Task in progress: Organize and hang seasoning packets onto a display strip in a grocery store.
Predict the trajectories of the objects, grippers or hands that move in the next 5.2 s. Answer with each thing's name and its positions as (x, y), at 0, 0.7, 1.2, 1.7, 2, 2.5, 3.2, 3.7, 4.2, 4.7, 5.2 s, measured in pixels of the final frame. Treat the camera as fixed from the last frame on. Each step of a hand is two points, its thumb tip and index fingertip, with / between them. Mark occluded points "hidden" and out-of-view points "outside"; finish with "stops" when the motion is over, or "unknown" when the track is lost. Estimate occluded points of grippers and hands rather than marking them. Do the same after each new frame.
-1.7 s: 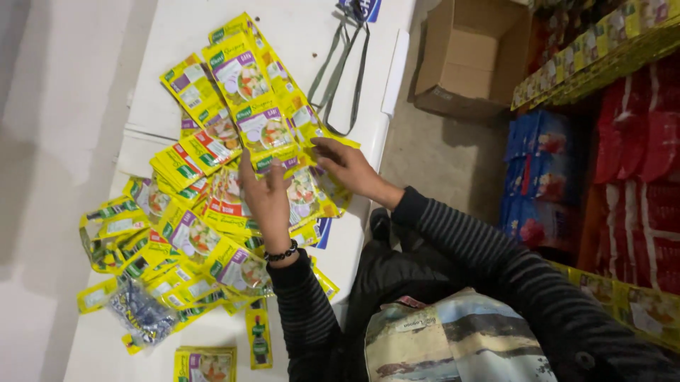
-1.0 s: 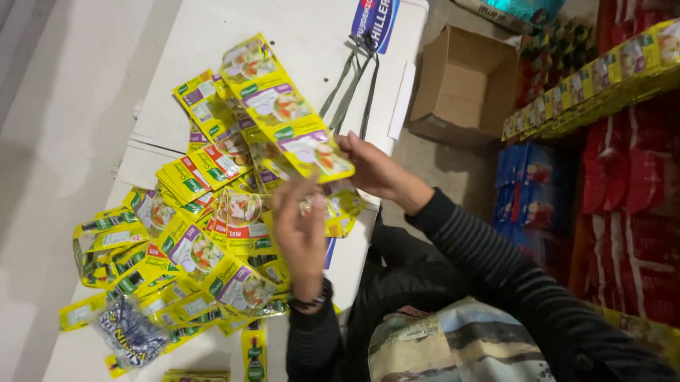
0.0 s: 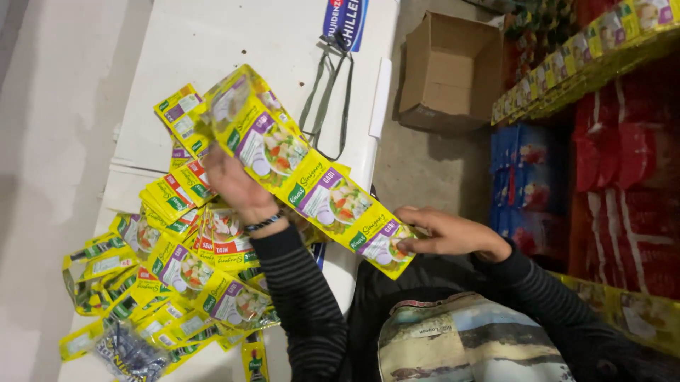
strip of yellow and purple Knorr seasoning packets: (303, 183) (224, 147) (225, 162) (320, 197) (513, 276) (567, 248) (593, 315) (592, 344) (590, 370) outside outside
dark display cord with yellow seasoning strips: (627, 310) (627, 310) (627, 310) (627, 310) (627, 310) (627, 310) (627, 310) (627, 310) outside outside outside
left hand: (216, 145)/(220, 111) (131, 102)/(148, 63) (97, 120)/(104, 58) (287, 237)/(354, 131) (646, 381)/(657, 316) (512, 313)/(529, 303) (588, 309)/(594, 304) (596, 300)/(584, 317) (673, 319)/(669, 310) outside/(669, 331) outside
right hand: (401, 249)/(388, 233) (390, 243)/(386, 229) (421, 228)/(418, 215) (441, 233)/(437, 218) (558, 248)/(484, 231) (623, 270)/(598, 232) (586, 339)/(585, 316) (595, 361)/(594, 342) outside/(590, 375) outside outside

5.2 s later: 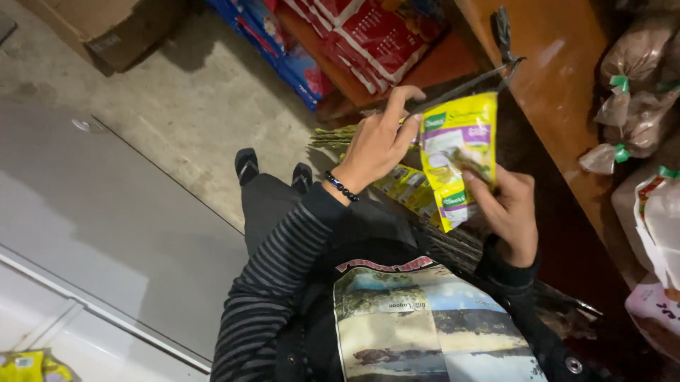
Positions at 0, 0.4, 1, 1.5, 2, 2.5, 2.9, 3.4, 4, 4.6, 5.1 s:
strip of yellow and purple Knorr seasoning packets: (459, 157) (461, 122) (450, 118) (436, 121) (442, 125) (420, 116) (413, 113) (409, 110) (398, 115) (431, 142) (441, 140)
dark display cord with yellow seasoning strips: (412, 112) (417, 121) (400, 137) (396, 135) (395, 146) (381, 151) (376, 153) (378, 154) (366, 144) (375, 159) (378, 144)
left hand: (416, 116)/(415, 98) (421, 126)/(431, 86) (407, 91)/(409, 118) (410, 87)/(412, 80) (408, 109)/(416, 115) (399, 107)/(405, 120) (392, 99)/(402, 112) (393, 98)/(407, 110) (397, 88)/(406, 101) (393, 109)/(402, 118) (392, 143)/(401, 122)
right hand: (470, 173)/(469, 158) (467, 120)/(464, 107) (468, 105)/(454, 116) (440, 157)/(436, 143) (469, 135)/(471, 131) (442, 124)/(446, 125) (436, 136)/(448, 134) (441, 123)/(456, 120) (391, 171)/(395, 161) (463, 183)/(466, 176) (475, 168)/(483, 164)

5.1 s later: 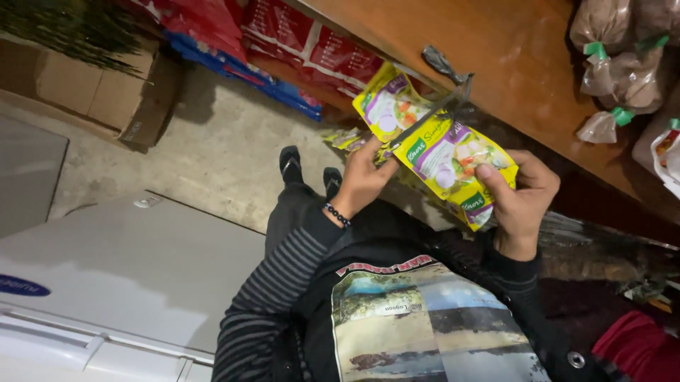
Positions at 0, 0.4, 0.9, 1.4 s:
strip of yellow and purple Knorr seasoning packets: (441, 146) (442, 155) (420, 143) (413, 142)
dark display cord with yellow seasoning strips: (387, 152) (381, 162) (391, 173) (378, 160)
left hand: (395, 160)/(397, 136) (397, 172)/(389, 157) (410, 183)/(403, 162) (395, 174)/(379, 144)
right hand: (483, 166)/(491, 158) (485, 166)/(492, 169) (442, 139)/(456, 132) (436, 128)/(453, 120)

